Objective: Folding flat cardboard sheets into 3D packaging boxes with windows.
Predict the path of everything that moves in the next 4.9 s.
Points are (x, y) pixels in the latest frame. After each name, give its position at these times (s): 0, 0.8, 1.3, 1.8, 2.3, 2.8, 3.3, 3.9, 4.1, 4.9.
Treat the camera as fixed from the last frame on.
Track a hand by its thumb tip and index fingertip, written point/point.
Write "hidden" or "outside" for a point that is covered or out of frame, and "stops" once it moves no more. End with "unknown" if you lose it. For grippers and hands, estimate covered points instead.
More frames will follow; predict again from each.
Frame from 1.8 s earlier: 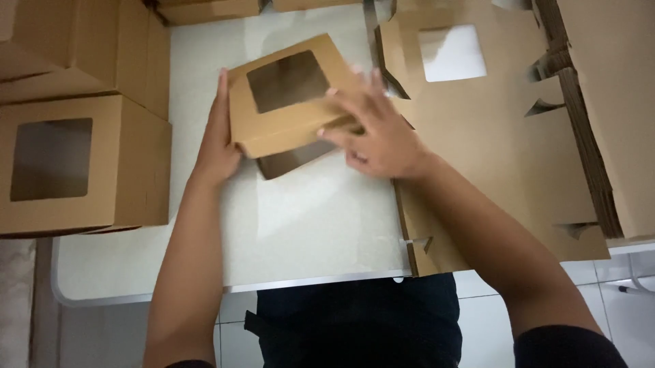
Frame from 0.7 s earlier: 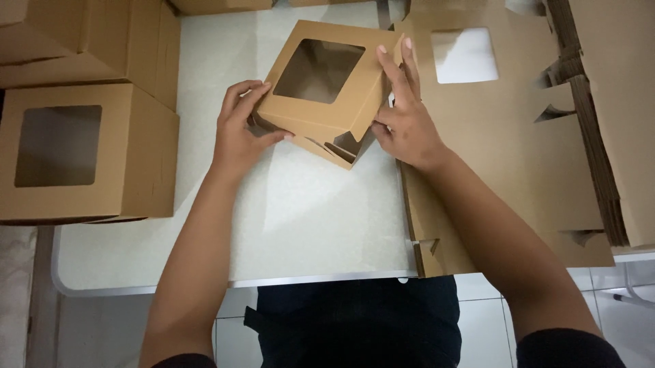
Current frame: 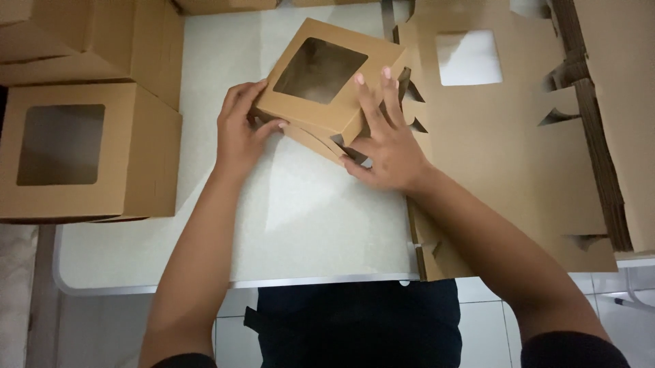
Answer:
left hand: (285, 122)/(266, 82) (298, 118)/(265, 77) (321, 141)/(310, 101) (318, 139)/(321, 104) (315, 140)/(320, 101) (309, 129)/(306, 94) (311, 130)/(302, 95) (314, 136)/(313, 106) (315, 136)/(315, 107) (316, 138)/(312, 116)
right hand: (338, 151)/(343, 143) (337, 157)/(340, 150) (336, 156)/(342, 151) (335, 154)/(340, 150) (335, 153)/(340, 149) (334, 154)/(339, 147) (334, 154)/(340, 146) (331, 150)/(336, 145) (327, 154)/(337, 145) (336, 169)/(360, 162)

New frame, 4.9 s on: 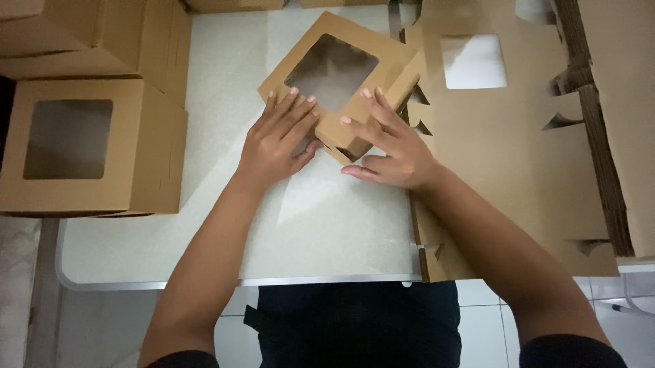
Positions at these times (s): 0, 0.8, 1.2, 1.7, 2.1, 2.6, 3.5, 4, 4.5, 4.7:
brown cardboard box with window: (338, 86) (325, 82) (324, 75) (328, 64) (329, 56) (327, 55) (330, 58) (328, 57) (325, 56) (317, 62)
left hand: (320, 138)/(318, 116) (334, 166)/(309, 96) (320, 154)/(296, 89) (299, 128)/(279, 78) (287, 113)/(272, 78) (284, 109)/(272, 82) (283, 108)/(273, 83) (282, 106)/(270, 82) (290, 109)/(285, 79) (263, 94)/(262, 78)
right hand: (340, 169)/(364, 163) (376, 126)/(385, 76) (384, 108)/(394, 74) (382, 106)/(378, 81) (380, 107)/(378, 86) (378, 108)/(375, 86) (380, 99)/(374, 92) (375, 108)/(372, 94) (370, 109)/(366, 99) (359, 126)/(355, 109)

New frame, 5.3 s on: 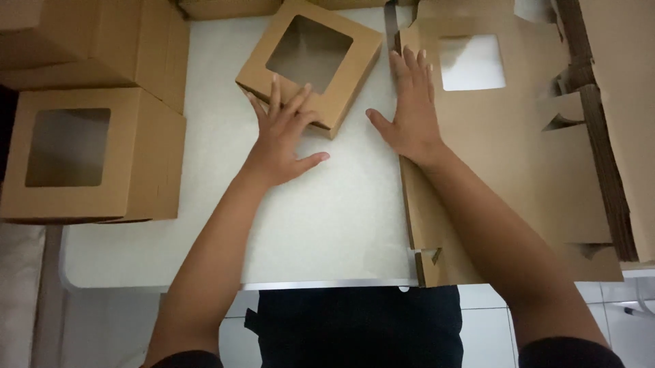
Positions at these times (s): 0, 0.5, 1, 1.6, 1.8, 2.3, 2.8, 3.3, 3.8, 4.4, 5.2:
brown cardboard box with window: (309, 67) (307, 70) (310, 71) (309, 86) (308, 91) (306, 101) (307, 97) (307, 90) (310, 86) (310, 82) (297, 95)
left hand: (328, 155)/(317, 126) (304, 139)/(297, 102) (314, 135)/(311, 108) (302, 147)/(303, 117) (302, 148)/(305, 127) (302, 146)/(304, 146) (297, 148)/(300, 144) (305, 140)/(305, 133) (309, 136)/(309, 129) (277, 110)/(249, 73) (247, 114)/(251, 114)
right hand: (369, 112)/(391, 55) (371, 112)/(390, 58) (353, 131)/(360, 81) (338, 153)/(333, 133) (341, 154)/(339, 137) (340, 148)/(343, 143) (342, 143)/(346, 143) (334, 137)/(328, 120) (333, 132)/(329, 121) (352, 110)/(370, 72) (347, 134)/(379, 77)

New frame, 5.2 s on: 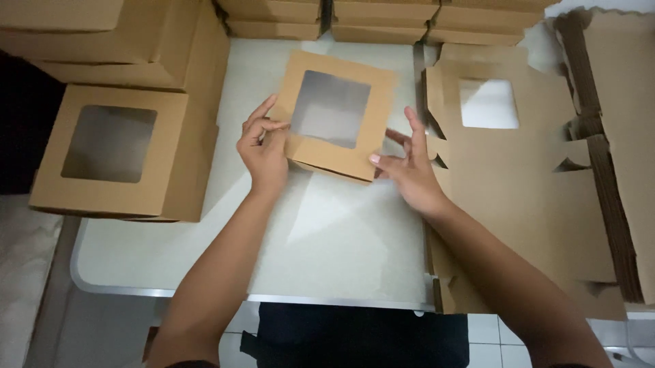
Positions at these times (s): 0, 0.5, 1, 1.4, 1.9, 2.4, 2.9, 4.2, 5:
brown cardboard box with window: (332, 117) (367, 101) (178, 165) (106, 153) (83, 146) (87, 130) stops
left hand: (283, 130)/(287, 130) (256, 114)/(280, 112) (294, 119)/(301, 131) (305, 125)/(298, 148) (306, 127)/(301, 149) (304, 127)/(293, 149) (309, 127)/(290, 144) (319, 134)/(305, 154) (318, 136)/(303, 159)
right hand: (375, 158)/(409, 109) (405, 128)/(439, 90) (241, 186)/(272, 114) (155, 175)/(173, 111) (116, 238)/(89, 201) (71, 234)/(41, 167) (67, 124)/(84, 76) (515, 199)/(574, 166) (510, 194)/(548, 167)

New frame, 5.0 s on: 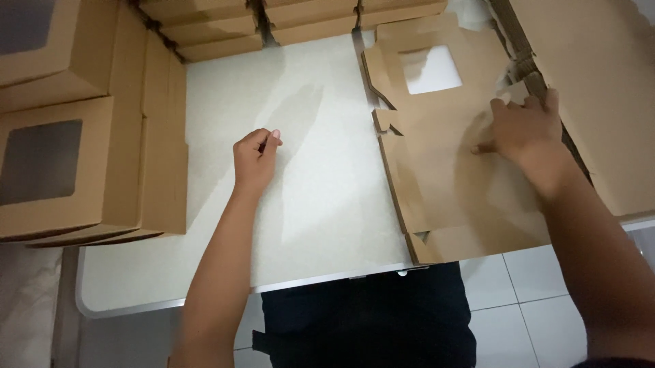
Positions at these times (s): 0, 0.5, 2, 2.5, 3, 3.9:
flat die-cut cardboard sheet with window: (463, 140) (463, 140) (469, 139) (392, 161) (327, 178) (315, 186)
left hand: (274, 133)/(265, 157) (275, 133)/(280, 146) (272, 132)/(279, 144) (271, 130)/(282, 143) (264, 130)/(252, 118) (237, 118)/(249, 116)
right hand: (469, 149)/(499, 116) (410, 131)/(394, 106) (407, 94)/(414, 107) (326, 112)/(332, 121) (265, 200)/(260, 183) (355, 98)/(351, 63)

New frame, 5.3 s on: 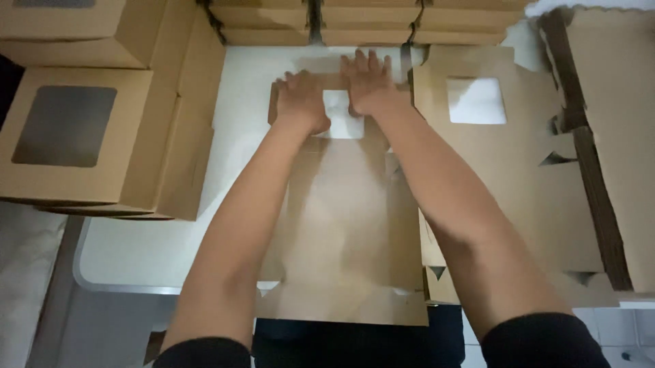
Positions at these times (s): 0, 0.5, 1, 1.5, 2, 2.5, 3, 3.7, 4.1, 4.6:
flat die-cut cardboard sheet with window: (338, 184) (342, 178) (343, 178) (343, 181) (340, 180) (340, 181) (341, 179) (336, 163) (335, 162) (329, 165)
left hand: (320, 116)/(315, 80) (331, 80)/(331, 65) (326, 72)/(329, 75) (312, 77)/(310, 79) (313, 80)/(301, 84) (319, 81)/(315, 83) (322, 80)/(326, 85) (314, 66)/(319, 73) (316, 68)/(322, 67) (314, 92)/(309, 55)
right hand: (360, 108)/(345, 56) (347, 87)/(350, 67) (344, 83)/(344, 76) (356, 84)/(363, 75) (359, 83)/(372, 77) (354, 87)/(360, 78) (356, 84)/(345, 75) (345, 68)/(341, 63) (350, 76)/(345, 62) (392, 83)/(405, 66)

